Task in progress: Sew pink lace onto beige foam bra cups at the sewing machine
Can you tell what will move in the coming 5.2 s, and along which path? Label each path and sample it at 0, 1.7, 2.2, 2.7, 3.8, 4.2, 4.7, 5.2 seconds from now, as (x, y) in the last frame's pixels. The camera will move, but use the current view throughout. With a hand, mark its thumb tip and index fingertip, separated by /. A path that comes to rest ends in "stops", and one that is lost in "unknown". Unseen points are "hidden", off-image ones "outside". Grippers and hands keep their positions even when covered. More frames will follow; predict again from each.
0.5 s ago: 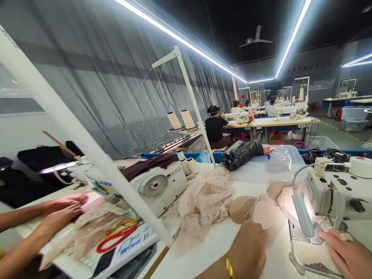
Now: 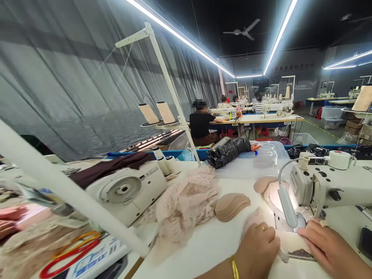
beige foam bra cup with pink lace: (269, 231) (286, 268) (283, 271) (273, 277) (273, 274) (272, 275) (271, 275) (275, 278)
black thread snips: hidden hidden hidden (309, 275) (295, 268) (292, 267) (287, 261) (290, 261)
left hand: (273, 257)/(271, 252) (283, 257)/(268, 252) (286, 267)/(277, 255) (278, 273)/(269, 259) (271, 256)/(273, 256) (271, 256)/(272, 256) (271, 260)/(273, 260) (274, 266)/(277, 266)

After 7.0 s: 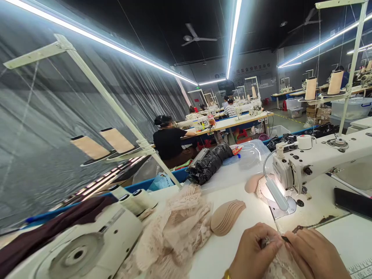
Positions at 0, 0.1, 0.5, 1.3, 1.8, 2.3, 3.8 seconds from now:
beige foam bra cup with pink lace: (281, 262) (283, 264) (286, 258) (282, 258) (283, 259) (282, 255) (286, 247)
black thread snips: (287, 239) (287, 240) (306, 237) (293, 239) (299, 245) (296, 240) (303, 232)
left hand: (278, 246)/(283, 246) (279, 247)/(283, 248) (278, 241)/(279, 244) (275, 239)/(280, 241) (278, 240)/(281, 242) (273, 235)/(278, 238) (284, 245)/(289, 234)
right hand: (292, 245)/(283, 236) (293, 246)/(285, 242) (286, 237)/(294, 249) (290, 242)/(286, 240) (288, 242)/(289, 245) (290, 244)/(285, 237) (290, 233)/(294, 249)

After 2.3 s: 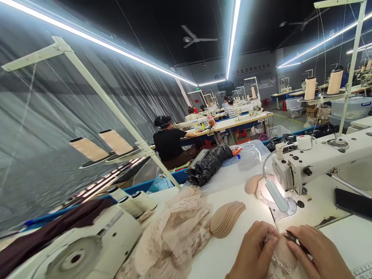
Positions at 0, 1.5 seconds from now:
beige foam bra cup with pink lace: (282, 257) (287, 250)
black thread snips: (297, 242) (304, 234)
left hand: (273, 237)/(278, 240) (284, 247)/(289, 236)
right hand: (291, 246)/(285, 239) (291, 235)/(295, 251)

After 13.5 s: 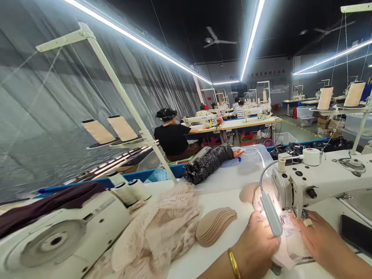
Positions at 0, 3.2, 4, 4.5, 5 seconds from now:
beige foam bra cup with pink lace: (289, 242) (287, 238) (286, 233) (278, 212) (271, 194)
left hand: (273, 248)/(277, 250) (280, 248)/(277, 256) (282, 249)/(282, 256) unknown
right hand: (305, 230)/(288, 221) (304, 248)/(301, 260) (305, 244)/(296, 250) (301, 237)/(287, 239) (298, 235)/(287, 237)

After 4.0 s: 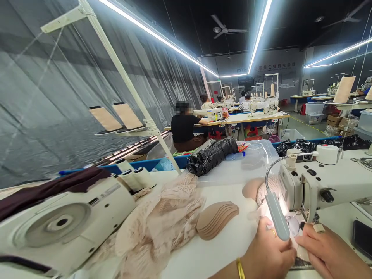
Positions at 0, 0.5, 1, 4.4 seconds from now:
beige foam bra cup with pink lace: (291, 234) (283, 211) (276, 192) (160, 230)
right hand: (311, 248)/(301, 253) (306, 240)/(291, 241) (304, 238)/(291, 238) unknown

